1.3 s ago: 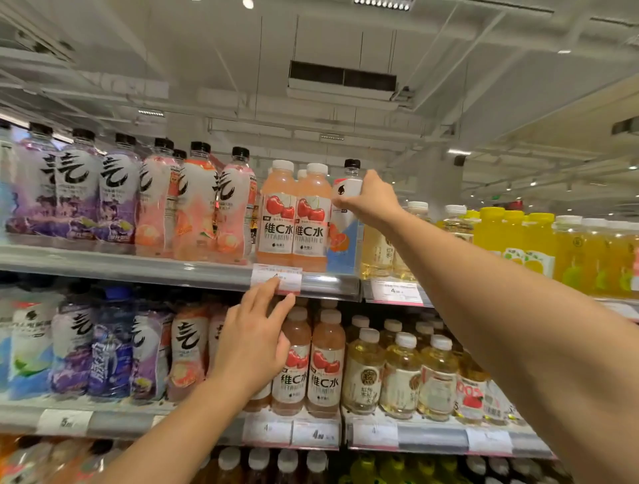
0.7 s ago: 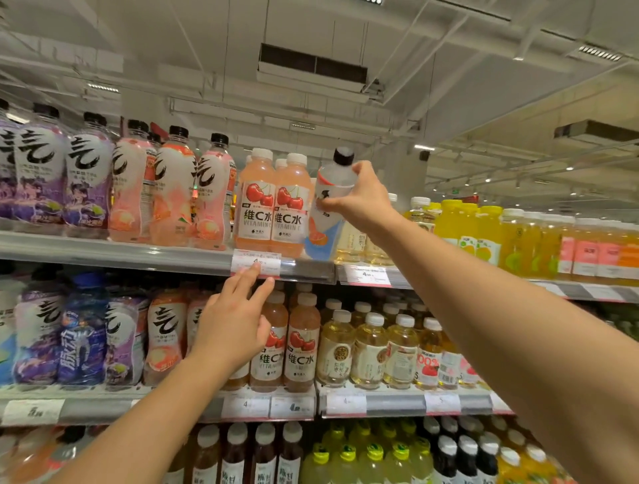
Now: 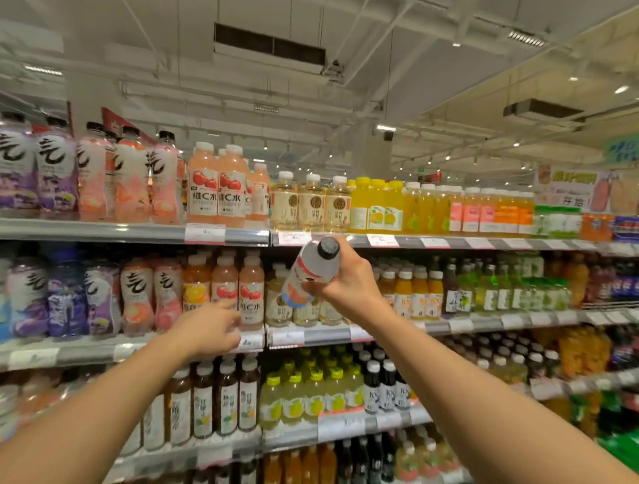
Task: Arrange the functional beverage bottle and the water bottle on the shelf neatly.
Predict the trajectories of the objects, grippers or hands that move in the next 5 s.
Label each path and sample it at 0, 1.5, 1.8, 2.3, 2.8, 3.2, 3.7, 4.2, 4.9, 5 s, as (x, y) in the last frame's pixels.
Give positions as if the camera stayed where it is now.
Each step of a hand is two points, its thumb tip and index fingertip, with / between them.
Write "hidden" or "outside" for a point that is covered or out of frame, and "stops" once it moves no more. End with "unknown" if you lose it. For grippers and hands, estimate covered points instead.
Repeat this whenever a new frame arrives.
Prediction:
white and blue grapefruit electrolyte bottle: (310, 272) (140, 334) (134, 337) (149, 333) (133, 332) (87, 343) (52, 372) (73, 384) (27, 408) (19, 412)
pink cherry vitamin C water bottle: hidden (28, 422) (28, 422) (28, 422) (28, 422) (28, 422) (28, 422) (30, 429) outside outside
left hand: (242, 333)/(245, 312) (22, 305)/(39, 291) (42, 276)/(47, 247) (66, 272)/(72, 247) (32, 303)/(48, 286) outside outside (36, 412)/(37, 394) outside outside
right hand: (303, 283)/(317, 249) (128, 332)/(151, 307) (117, 337)/(144, 314) (133, 327)/(161, 303) (116, 331)/(143, 305) (70, 342)/(97, 315) (33, 372)/(55, 344) (56, 384)/(78, 354) (4, 412)/(32, 378) outside/(24, 381)

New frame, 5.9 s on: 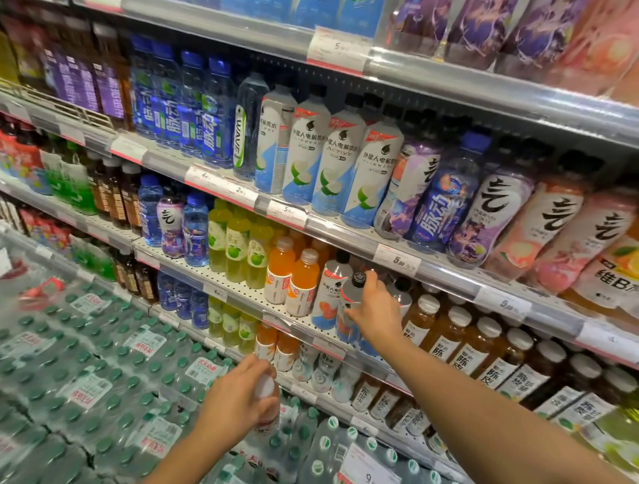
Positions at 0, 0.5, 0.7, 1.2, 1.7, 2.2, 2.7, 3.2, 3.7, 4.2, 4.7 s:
pink cherry vitamin C water bottle: (266, 404) (285, 406) (294, 402) (355, 406) (543, 471) outside outside outside outside outside outside
left hand: (283, 398)/(277, 378) (301, 403)/(297, 380) (309, 398)/(303, 377) (368, 382)/(363, 351) (559, 428)/(538, 381) outside outside outside outside outside outside
right hand: (350, 310)/(366, 277) (368, 285)/(374, 276) (366, 284)/(373, 274) (395, 357)/(391, 340) (502, 461)/(515, 413) outside outside outside outside outside outside

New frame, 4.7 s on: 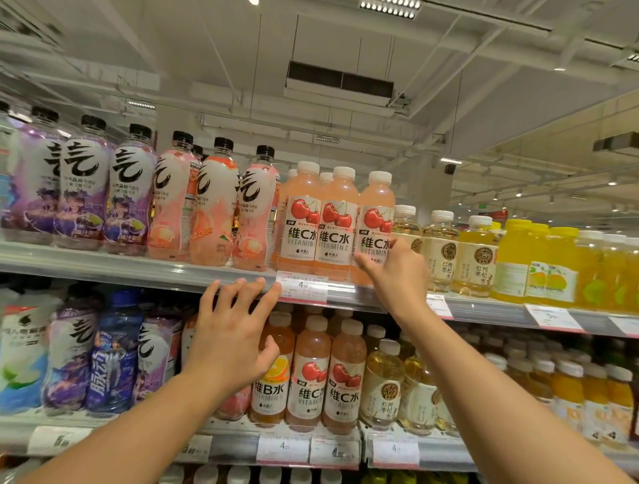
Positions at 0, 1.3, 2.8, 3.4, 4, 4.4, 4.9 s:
blue Mizone sports drink bottle: (115, 354) (115, 354) (115, 354) (108, 356) (93, 361) (75, 381) (78, 450)
left hand: (268, 343)/(270, 291) (267, 346)/(272, 287) outside/(10, 264) outside/(15, 261) outside/(15, 263) outside/(14, 259) outside
right hand: (350, 250)/(381, 251) (351, 278)/(364, 258) (73, 345)/(119, 289) (94, 314)/(121, 311) (65, 328)/(102, 316) (46, 369)/(81, 350) (68, 436)/(88, 425)

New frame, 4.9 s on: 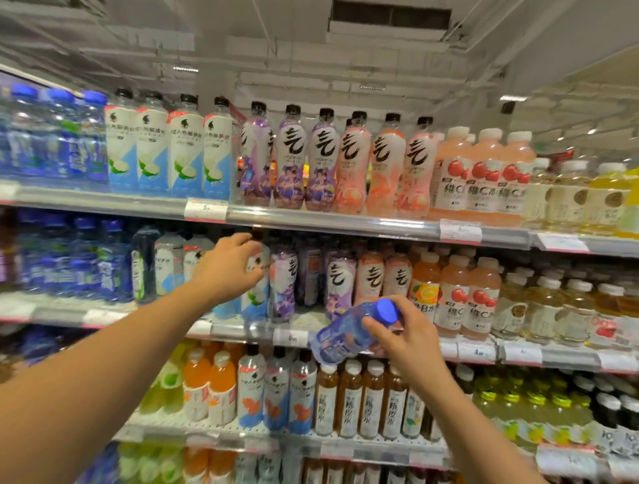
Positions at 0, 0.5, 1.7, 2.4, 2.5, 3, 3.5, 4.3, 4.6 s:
blue Mizone sports drink bottle: (351, 332) (347, 376) (211, 368) (176, 366) (173, 365) (161, 370) (62, 381) (51, 375) (48, 373)
purple grape sparkling water bottle: hidden (77, 390) (43, 363) (55, 372) (51, 372) (29, 381) outside outside outside
left hand: (263, 269)/(260, 244) (220, 400)/(220, 387) (58, 378)/(63, 370) (62, 355)/(63, 336) (61, 359)/(61, 342) (32, 374)/(30, 361) outside outside outside
right hand: (365, 319)/(375, 314) (366, 360)/(374, 349) (219, 352)/(225, 346) (182, 347)/(187, 338) (178, 347)/(184, 337) (168, 352)/(171, 343) (60, 370)/(76, 356) (42, 350)/(67, 342) (44, 357)/(64, 344)

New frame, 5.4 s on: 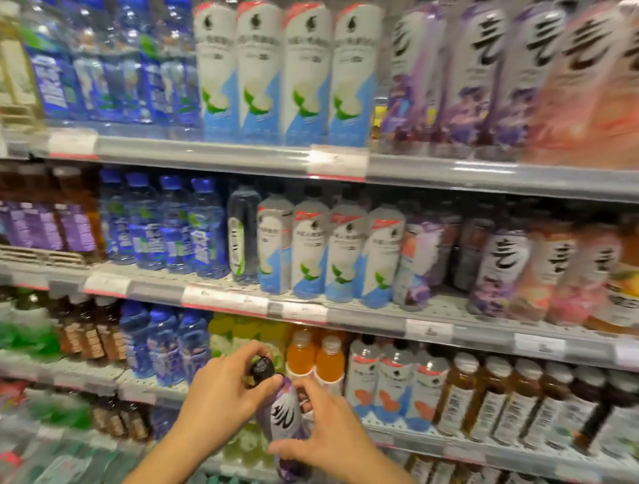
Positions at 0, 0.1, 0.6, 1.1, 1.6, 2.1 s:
purple grape sparkling water bottle: (282, 417) (325, 417) (501, 363) (486, 258) (463, 263) (461, 261)
left hand: (286, 382)/(268, 366) (331, 382)/(311, 365) (431, 349)/(421, 321) (403, 378)/(404, 323) (404, 381)/(408, 323) (403, 385)/(407, 324)
right hand: (263, 451)/(282, 380) (303, 447)/(322, 378) (485, 372)/(503, 349) (473, 254)/(504, 241) (451, 255)/(497, 228) (460, 249)/(495, 226)

